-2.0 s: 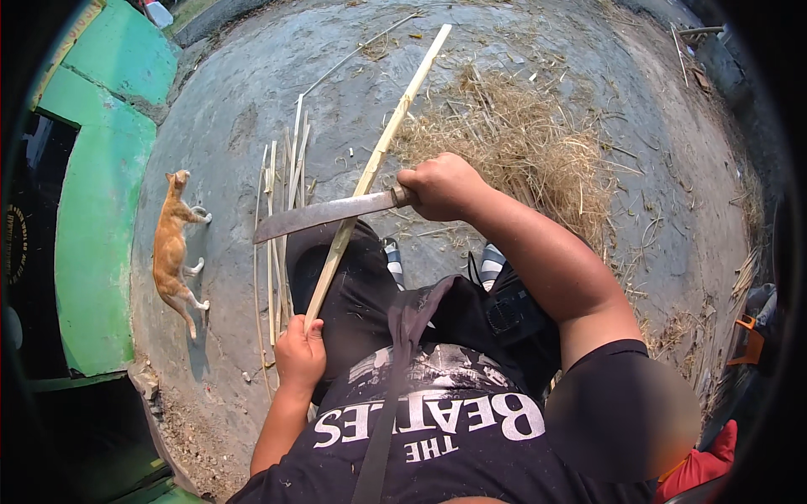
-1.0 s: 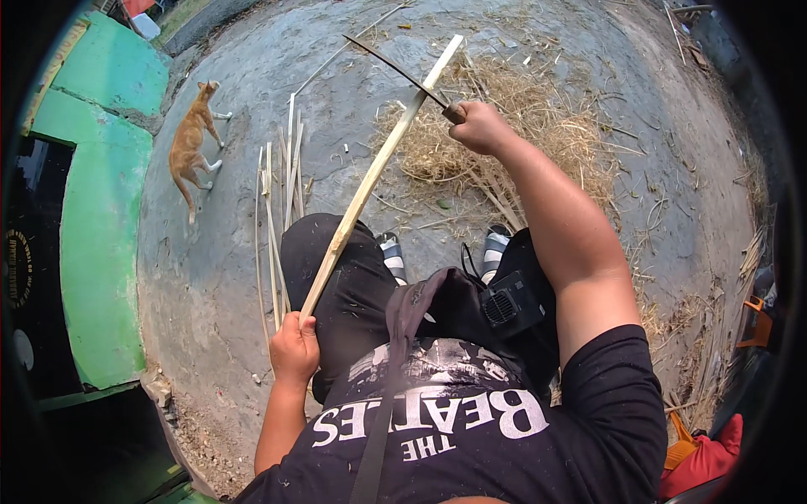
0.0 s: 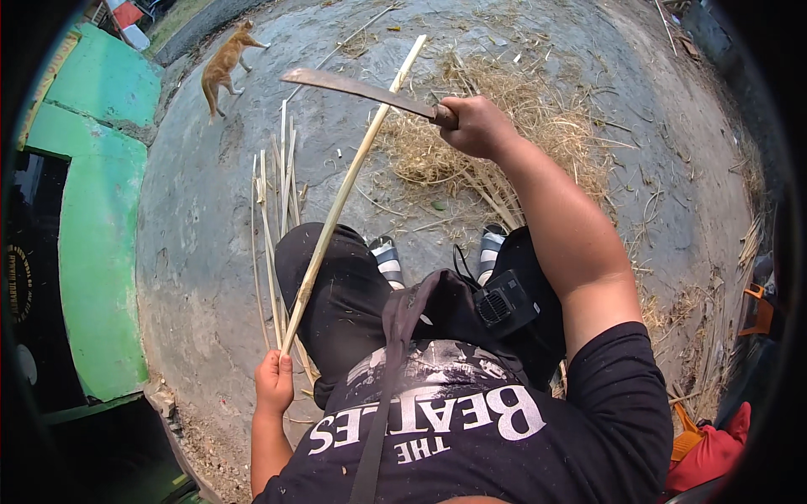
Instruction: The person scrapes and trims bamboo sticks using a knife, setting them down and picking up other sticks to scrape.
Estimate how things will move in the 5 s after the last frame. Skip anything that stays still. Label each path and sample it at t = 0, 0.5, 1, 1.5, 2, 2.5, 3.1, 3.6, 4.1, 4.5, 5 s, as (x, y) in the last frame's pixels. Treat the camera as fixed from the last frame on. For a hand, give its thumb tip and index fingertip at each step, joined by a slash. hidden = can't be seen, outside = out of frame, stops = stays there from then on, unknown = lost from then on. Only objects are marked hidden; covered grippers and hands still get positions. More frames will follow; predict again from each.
long knife with wooden handle: (376, 94) (399, 93) (419, 55) (394, 58) (366, 125) (347, 182) (372, 122) (353, 164) (391, 112) (400, 107) (401, 99)
long bamboo strip: (338, 204) (355, 206) (358, 192) (358, 200) (358, 214) (355, 218) (350, 206) (355, 212) (358, 206) stops
left hand: (287, 355)/(288, 365) (296, 350)/(294, 356) (295, 347)/(293, 362) (304, 351)/(303, 362) (304, 346)/(299, 345) (306, 347)/(299, 344) (306, 342)/(300, 343) (300, 343)/(295, 340) stops
right hand: (443, 128)/(444, 124) (460, 133)/(458, 125) (467, 109)/(469, 106) (458, 109)/(459, 103) (444, 145)/(442, 139) (433, 167)/(424, 160) (445, 149)/(439, 143) (446, 158)/(440, 151) (462, 145)/(454, 138) (467, 136)/(461, 130) (467, 131)/(461, 126)

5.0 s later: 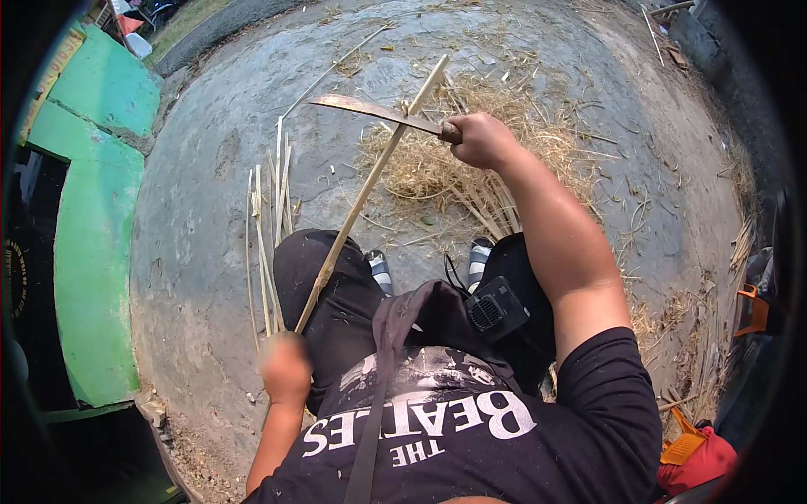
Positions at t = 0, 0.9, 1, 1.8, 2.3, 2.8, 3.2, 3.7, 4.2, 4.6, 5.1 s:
long knife with wooden handle: (391, 115) (380, 126) (354, 170) (388, 108) (469, 59) (433, 51) (418, 39) (391, 39) (353, 72) (349, 71) (351, 99)
long bamboo strip: (352, 218) (331, 235) (330, 237) (333, 239) (319, 224) (340, 152) (350, 93) (240, 32) (239, 82) (237, 76) (258, 171)
left hand: (295, 348)/(290, 343) (271, 373)/(267, 372) (271, 375)/(266, 374) (263, 376)/(260, 375) (267, 376)/(269, 381) (286, 258)/(298, 268) (315, 201)/(331, 204) (275, 82)/(295, 69) (312, 118)/(319, 108) (328, 120)/(329, 110) (149, 212)/(126, 171)
right hand: (452, 145)/(448, 140) (447, 149)/(445, 145) (434, 155)/(433, 151) (455, 135)/(452, 131) (480, 117)/(482, 114) (439, 120)/(449, 121) (406, 120)/(407, 117) (394, 139)/(391, 126) (393, 165)/(391, 160) (393, 168)/(388, 159) (420, 181)/(414, 171)

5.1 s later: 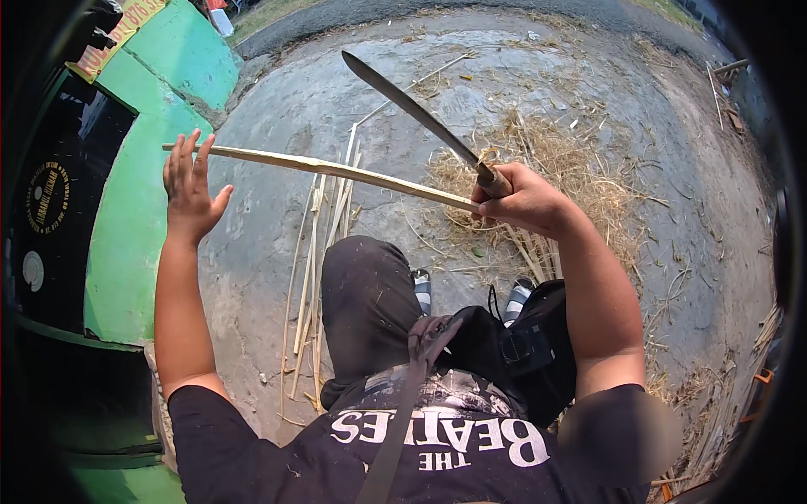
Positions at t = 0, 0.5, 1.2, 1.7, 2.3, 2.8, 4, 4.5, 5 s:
long knife with wooden handle: (434, 125) (448, 135) (394, 220) (393, 211) (430, 158) (458, 135) (511, 112) (520, 95) (450, 106)
long bamboo strip: (338, 170) (346, 215) (405, 220) (404, 206) (410, 200) (413, 198) (400, 187) (413, 187) (389, 144)
left hand: (223, 180)/(211, 136) (241, 246)/(226, 246) (331, 340)/(325, 352) (346, 326)/(336, 333) (347, 327)/(336, 334) (347, 325)/(337, 334) (346, 322)/(335, 332) (345, 318)/(337, 331) (411, 239)/(382, 236)
right hand: (482, 213)/(478, 203) (505, 172)/(510, 157) (455, 235)/(460, 223) (464, 227)/(460, 220) (481, 199)/(479, 194) (501, 184)/(501, 172) (526, 162)/(547, 134) (522, 147)/(544, 112) (482, 175)/(467, 125)

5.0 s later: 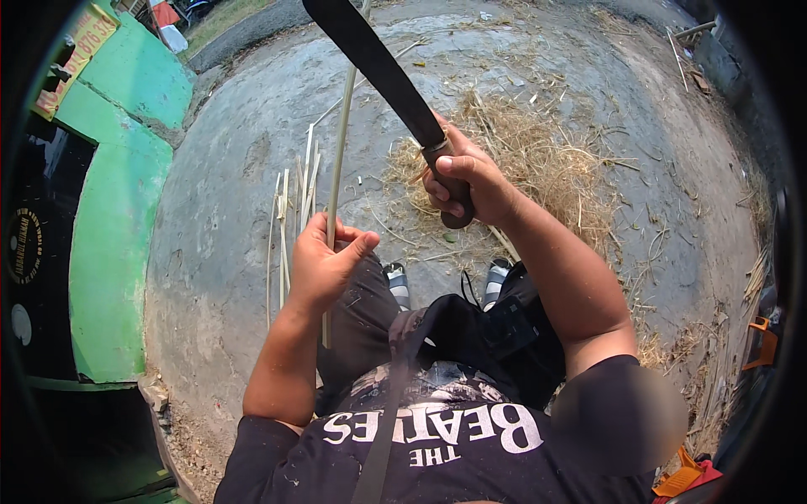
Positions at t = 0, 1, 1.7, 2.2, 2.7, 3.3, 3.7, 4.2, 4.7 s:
long knife with wooden handle: (398, 93) (422, 69) (353, 173) (347, 191) (356, 190) (373, 174) (361, 195) (378, 192) (363, 192)
long bamboo strip: (340, 141) (338, 109) (383, 150) (379, 175) (368, 201) (379, 196) (376, 208) (380, 215) (372, 212)
left hand: (375, 236)/(345, 236) (353, 171)/(342, 187) (327, 292)/(328, 300) (327, 314)/(323, 318) (322, 323)/(316, 326) (324, 324)/(317, 325) (316, 344)/(310, 345) (317, 349)/(312, 350) (304, 353)/(300, 356)
right hand: (439, 161)/(419, 111) (447, 143)/(473, 77) (425, 181)/(436, 174) (413, 191)/(422, 185) (416, 195)/(423, 191) (434, 184)/(439, 180) (430, 189)/(434, 184) (436, 189)/(442, 185) (429, 188)/(432, 184)

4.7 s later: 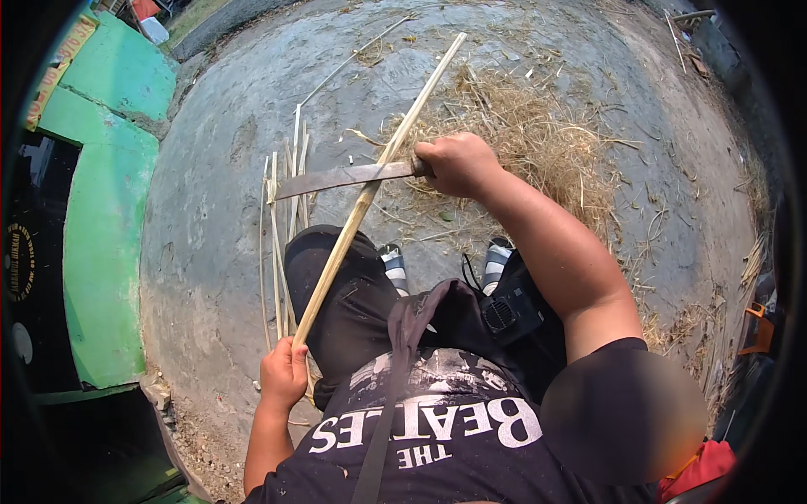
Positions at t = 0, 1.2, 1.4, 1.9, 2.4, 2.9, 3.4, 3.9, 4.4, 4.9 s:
long knife with wooden handle: (358, 174) (396, 126) (368, 168) (404, 115) (363, 179) (362, 167) (351, 193) (362, 192) (366, 191) (370, 175)
long bamboo strip: (368, 194) (365, 215) (368, 222) (367, 217) (363, 218) (361, 217) (359, 215) (354, 219) (357, 221) (378, 230)
left hand: (303, 346)/(299, 349) (292, 368)/(287, 364) (290, 371)/(286, 367) (292, 364)/(286, 359) (291, 367)/(286, 365) (294, 360)/(289, 359) (295, 365)/(289, 362) (297, 370)/(293, 377) (306, 343)/(291, 341) (327, 350)/(314, 358)
right hand: (429, 168)/(431, 163) (457, 155)/(458, 149) (439, 175)/(440, 168) (461, 150)/(461, 143) (431, 187)/(433, 179) (428, 181)/(431, 175) (423, 182)/(426, 177) (437, 188)/(434, 177) stops

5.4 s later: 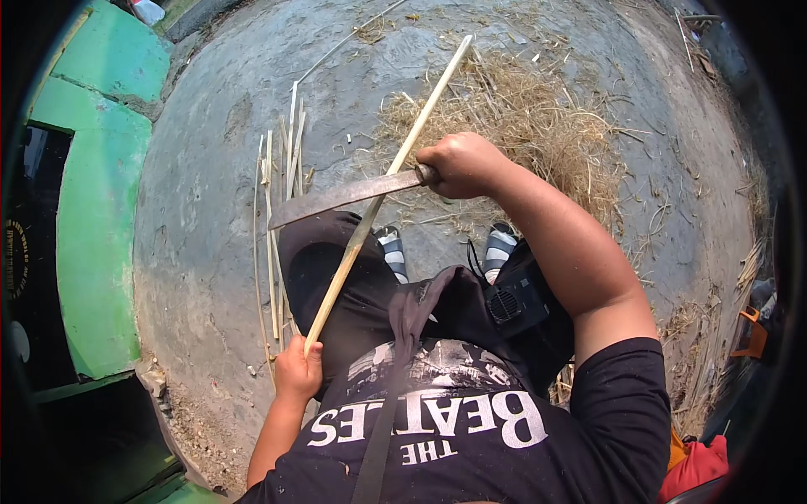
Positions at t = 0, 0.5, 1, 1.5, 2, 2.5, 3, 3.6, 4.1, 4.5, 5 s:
long knife with wooden handle: (356, 192) (375, 142) (353, 164) (351, 170) (384, 109) (387, 103) (333, 209) (359, 160) (361, 122) (365, 155) (352, 190)
long bamboo strip: (372, 212) (374, 199) (375, 196) (365, 198) (372, 190) (373, 192) (360, 185) (360, 190) (356, 187) (354, 182) (364, 175)
right hand: (435, 178)/(435, 169) (448, 160)/(448, 152) (433, 166)/(438, 160) (433, 166)/(434, 161) (453, 137)/(454, 132) (454, 136)/(454, 131) (418, 194)/(419, 186) (431, 160)/(437, 155) (439, 146)/(445, 137) (449, 153)/(448, 140) (430, 169)/(435, 161)

